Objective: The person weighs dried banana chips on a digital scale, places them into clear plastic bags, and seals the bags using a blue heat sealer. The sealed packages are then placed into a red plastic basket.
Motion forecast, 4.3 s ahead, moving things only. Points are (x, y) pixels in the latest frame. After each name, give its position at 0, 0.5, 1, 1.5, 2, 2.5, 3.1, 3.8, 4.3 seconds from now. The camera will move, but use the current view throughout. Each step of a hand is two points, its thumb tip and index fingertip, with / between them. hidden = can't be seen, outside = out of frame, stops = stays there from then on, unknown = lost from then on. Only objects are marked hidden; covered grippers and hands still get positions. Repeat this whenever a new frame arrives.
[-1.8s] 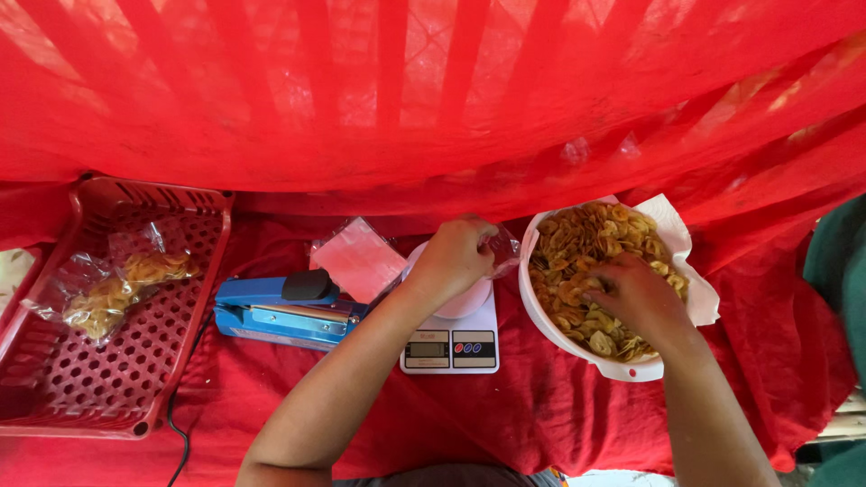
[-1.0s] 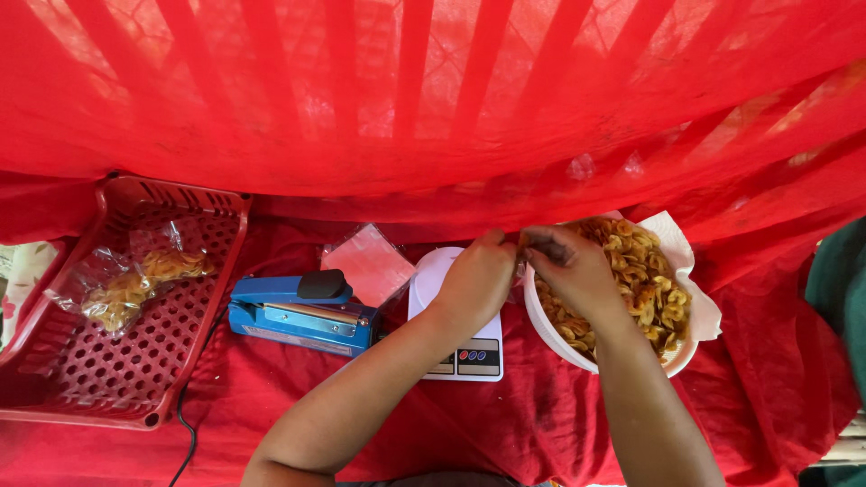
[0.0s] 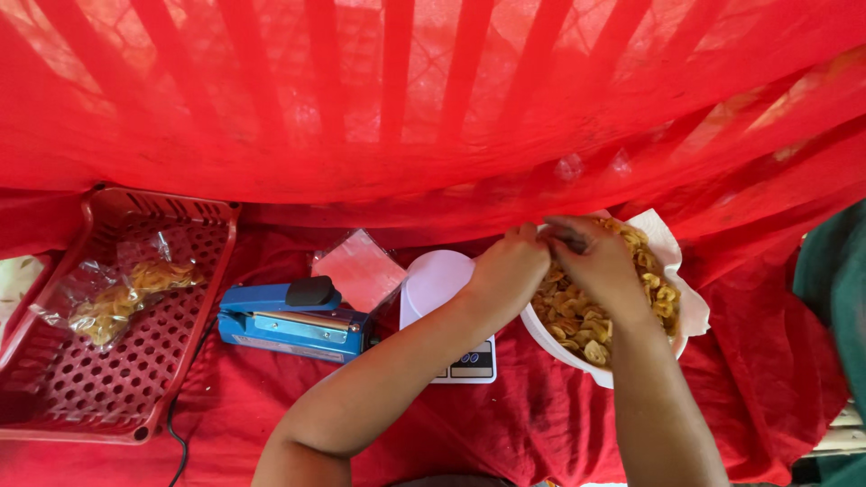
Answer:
small clear plastic bag: (545, 243) (594, 252) (562, 259) (497, 237) (496, 232) (498, 256) (493, 240) (496, 249) (476, 236)
left hand: (528, 265)/(534, 249) (578, 255)/(580, 244) (563, 248)/(559, 242) (499, 228)/(490, 223) (483, 220)/(493, 210) (489, 247)/(495, 239) (481, 231)/(487, 214) (485, 238)/(492, 223) (467, 224)/(475, 215)
right hand: (552, 240)/(546, 218) (605, 235)/(600, 223) (591, 237)/(589, 218) (510, 228)/(508, 212) (579, 280)/(588, 265) (526, 245)/(528, 233) (591, 260)/(586, 249) (562, 237)/(560, 231) (558, 248)/(557, 238)

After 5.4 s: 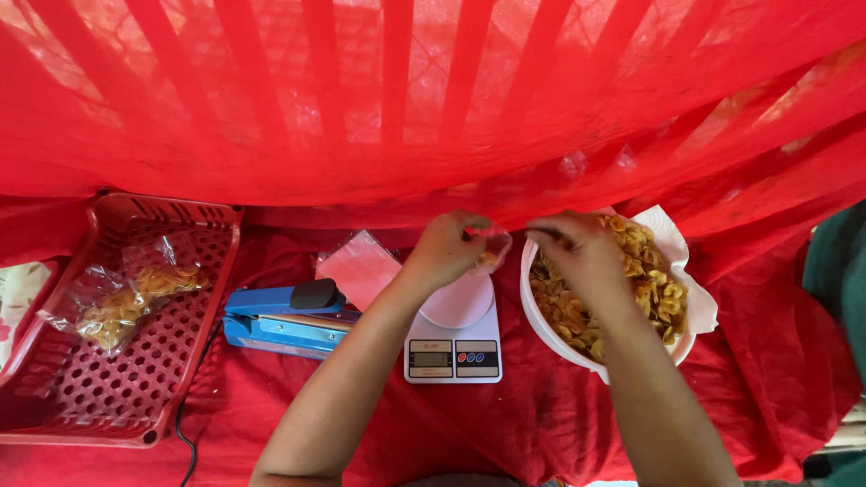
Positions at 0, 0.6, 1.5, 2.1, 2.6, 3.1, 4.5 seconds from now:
small clear plastic bag: (492, 252) (492, 254) (485, 248) (494, 262) (486, 260) (483, 258) (493, 275)
left hand: (483, 238)/(488, 223) (483, 241)/(492, 231) (475, 236)/(484, 228) (486, 247)/(496, 245) (481, 244)/(490, 239) (474, 238)/(489, 232) (479, 261)/(495, 251)
right hand: (530, 239)/(529, 224) (558, 273)/(559, 268) (564, 311)/(570, 286) (570, 270)/(570, 266) (497, 245)/(491, 232) (486, 241)/(480, 229) (516, 262)/(507, 245)

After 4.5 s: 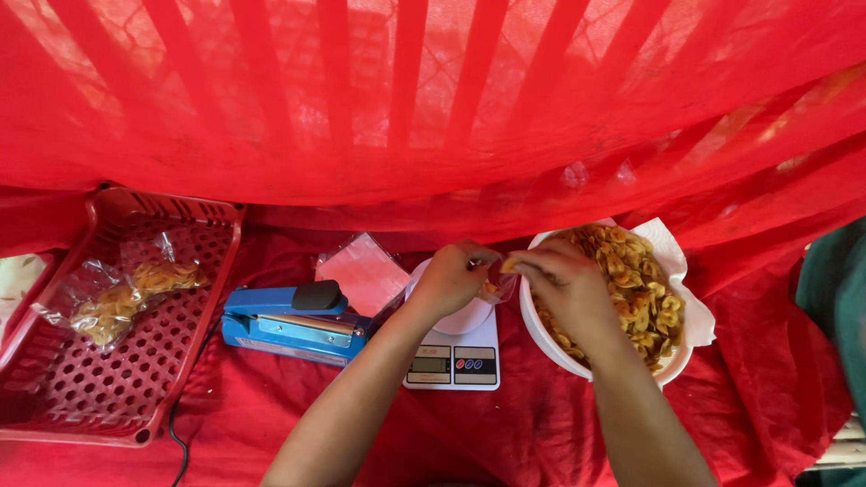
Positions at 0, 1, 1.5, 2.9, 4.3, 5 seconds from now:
left hand: (483, 267)/(499, 257) (475, 263)/(486, 248) (501, 269)/(508, 273) (493, 264)/(503, 252) stops
right hand: (521, 270)/(512, 252) (557, 291)/(564, 285) (514, 259)/(515, 249) (526, 270)/(517, 248) (553, 272)/(551, 258) (561, 298)/(558, 290)

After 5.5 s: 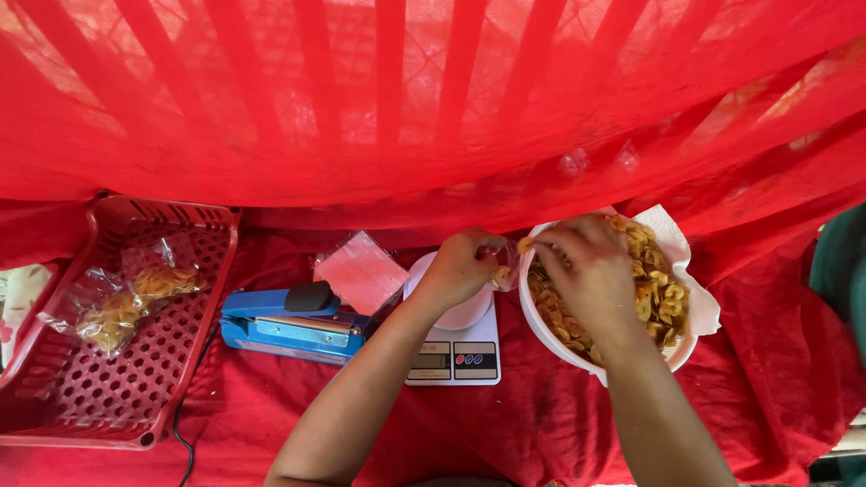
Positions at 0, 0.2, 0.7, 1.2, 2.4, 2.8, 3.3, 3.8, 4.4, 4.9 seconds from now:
left hand: (492, 259)/(506, 244) (491, 255)/(501, 245) (488, 259)/(497, 244) (490, 256)/(499, 245) (476, 256)/(488, 240) (482, 256)/(492, 241) (494, 255)/(504, 242) (487, 256)/(499, 240) (496, 257)/(509, 246) (486, 256)/(499, 244)
right hand: (535, 250)/(540, 239) (524, 255)/(525, 241) (553, 294)/(556, 288) (541, 247)/(538, 233) (552, 243)/(550, 231) (548, 246)/(553, 238) (524, 247)/(521, 242) (567, 261)/(562, 244) (529, 261)/(523, 243) (591, 306)/(592, 297)

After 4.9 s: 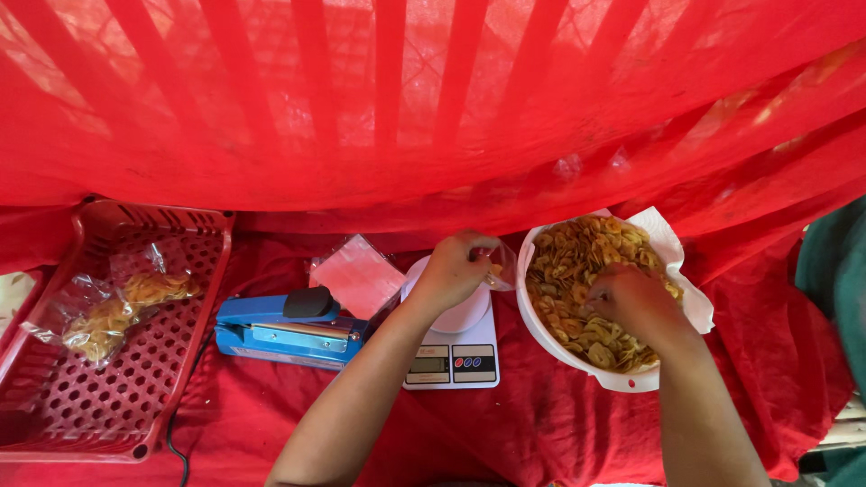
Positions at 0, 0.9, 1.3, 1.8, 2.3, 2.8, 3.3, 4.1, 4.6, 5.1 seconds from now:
small clear plastic bag: (498, 268) (499, 271) (499, 271) (500, 272) (495, 265) (495, 272) (497, 273) (499, 277) (473, 278) (450, 287)
left hand: (485, 260)/(498, 247) (489, 260)/(500, 248) (486, 259)/(497, 244) (489, 261)/(499, 247) (478, 255)/(487, 240) (480, 260)/(489, 244) (483, 263)/(494, 250) (489, 261)/(497, 252) (445, 268)/(465, 255) (431, 298)/(454, 291)
right hand: (589, 308)/(590, 299) (523, 261)/(519, 241) (581, 300)/(578, 291) (518, 259)/(510, 242) (562, 312)/(560, 302) (571, 290)/(576, 287) (536, 267)/(538, 255) (513, 268)/(510, 254) (496, 267)/(501, 269) (486, 312)/(474, 293)

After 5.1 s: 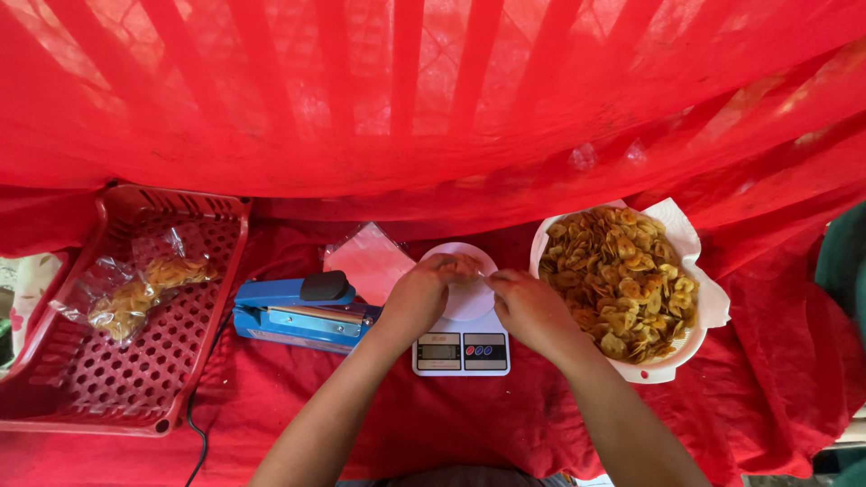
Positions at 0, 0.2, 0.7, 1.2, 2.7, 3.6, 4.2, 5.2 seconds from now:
left hand: (445, 284)/(467, 278) (446, 301)/(466, 297) (441, 309)/(469, 293) (432, 322)/(463, 309) (438, 327)/(467, 306) (436, 321)/(464, 291) (433, 325)/(464, 300) (442, 319)/(460, 293)
right hand: (498, 299)/(487, 280) (501, 315)/(486, 298) (511, 308)/(525, 305) (499, 315)/(494, 305) (551, 280)/(570, 280) (519, 306)/(514, 291) (518, 310)/(514, 299) (471, 305)/(470, 299)

